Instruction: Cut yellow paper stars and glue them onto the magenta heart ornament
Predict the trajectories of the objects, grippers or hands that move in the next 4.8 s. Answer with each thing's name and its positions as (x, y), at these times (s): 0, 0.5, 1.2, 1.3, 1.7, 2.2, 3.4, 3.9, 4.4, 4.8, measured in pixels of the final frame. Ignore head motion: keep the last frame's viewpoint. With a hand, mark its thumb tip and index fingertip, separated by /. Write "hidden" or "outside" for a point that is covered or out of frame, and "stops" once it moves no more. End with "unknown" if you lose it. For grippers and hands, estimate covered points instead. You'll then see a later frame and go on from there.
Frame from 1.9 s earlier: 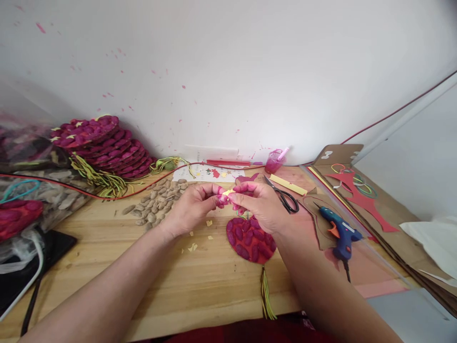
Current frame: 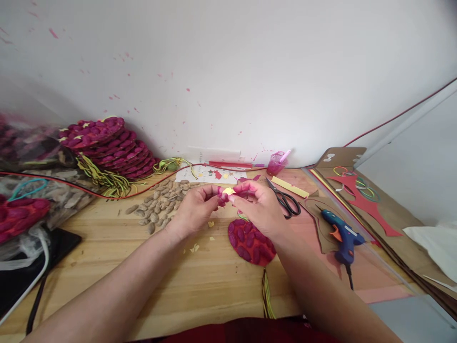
yellow paper star: (228, 191) (230, 193) (229, 193) (230, 192) (229, 192) (215, 180) hidden hidden hidden hidden
left hand: (229, 197)/(227, 198) (229, 198)/(229, 201) (235, 200)/(230, 198) (234, 198)/(229, 199) (231, 197)/(227, 198) (216, 185)/(212, 187) unknown

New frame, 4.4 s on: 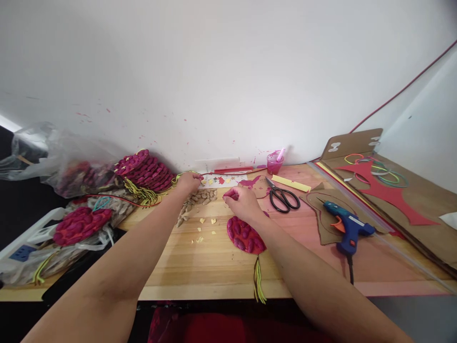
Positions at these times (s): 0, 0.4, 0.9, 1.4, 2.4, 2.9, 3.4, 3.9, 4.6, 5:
yellow paper star: hidden hidden (226, 192) (226, 195) (227, 205) (227, 205) (227, 213) (229, 221) stops
blue hot glue gun: (350, 225) (350, 225) (350, 225) (350, 225) (350, 225) (350, 225) (347, 226) (345, 220) (280, 232) (267, 229)
left hand: (203, 176)/(201, 177) (204, 181)/(204, 183) (226, 194)/(225, 189) (227, 197)/(227, 191) (227, 207)/(229, 200) (228, 208)/(229, 200) (226, 216)/(232, 206) (226, 223)/(234, 216) (224, 223)/(232, 217) (223, 222)/(230, 217)
right hand: (225, 197)/(225, 199) (225, 196)/(226, 197) (229, 192)/(228, 193) (228, 197)/(227, 194) (245, 184)/(247, 187) (323, 193)/(329, 204) (332, 232)/(357, 234) (315, 243)/(320, 228) (261, 242)/(267, 253) (254, 240)/(265, 260)

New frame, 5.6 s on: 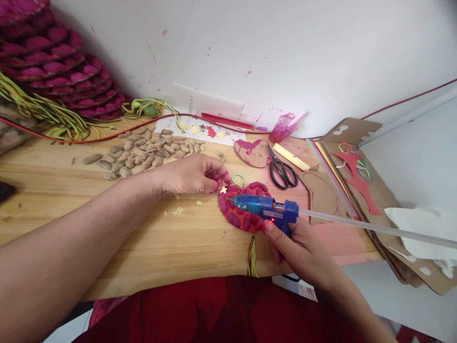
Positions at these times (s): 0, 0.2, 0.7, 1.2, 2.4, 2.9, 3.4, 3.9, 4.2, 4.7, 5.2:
blue hot glue gun: (273, 212) (271, 211) (271, 210) (271, 209) (270, 211) (269, 211) (294, 191) stops
left hand: (217, 191)/(228, 188) (218, 191)/(228, 188) (218, 191)/(228, 189) (218, 191)/(228, 189) (218, 192)/(227, 193) (218, 192)/(227, 193) (216, 191)/(227, 194) (219, 192)/(224, 191) (224, 191)/(226, 192) (215, 191)/(214, 191) (221, 190)/(227, 196)
right hand: (264, 225)/(258, 236) (263, 224)/(255, 229) (261, 224)/(261, 240) (260, 225)/(258, 237) (259, 225)/(250, 227) (259, 225)/(247, 216) (287, 195)/(277, 210) (286, 195)/(278, 209) (284, 196)/(278, 211) (282, 198)/(279, 214) (280, 199)/(278, 214)

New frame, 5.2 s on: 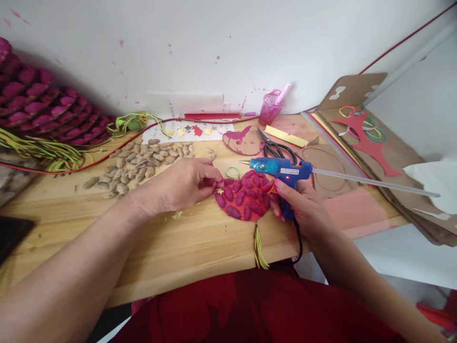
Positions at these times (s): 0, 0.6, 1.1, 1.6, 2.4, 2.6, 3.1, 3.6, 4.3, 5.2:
left hand: (214, 186)/(221, 191) (214, 186)/(217, 188) (213, 190)/(215, 192) (216, 194)/(216, 196) (215, 193)/(214, 197) (216, 193)/(213, 197) (216, 191)/(213, 197) (214, 193)/(211, 195) (216, 192)/(207, 195) (217, 191)/(206, 192)

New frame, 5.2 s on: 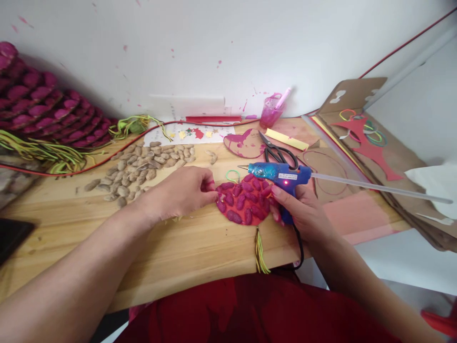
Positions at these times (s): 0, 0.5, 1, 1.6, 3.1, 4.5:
left hand: (218, 193)/(207, 194) (217, 199)/(209, 197) (218, 192)/(213, 193) (217, 207)/(221, 201) (213, 211)/(223, 206) (209, 201)/(211, 203)

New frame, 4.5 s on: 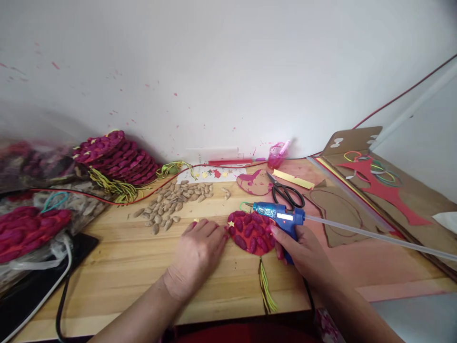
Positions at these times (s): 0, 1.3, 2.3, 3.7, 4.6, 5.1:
small red paper cutout: (217, 173) (217, 173) (217, 173) (216, 173) (229, 181) (234, 218)
left hand: (222, 233)/(224, 236) (210, 170)/(213, 172) (212, 177)/(214, 179) (210, 175)/(211, 176) (226, 182)/(224, 184) (230, 220)/(230, 220)
right hand: (271, 227)/(278, 245) (269, 229)/(281, 252) (270, 230)/(270, 240) (269, 232)/(269, 240) (269, 226)/(278, 245) (269, 226)/(276, 245)

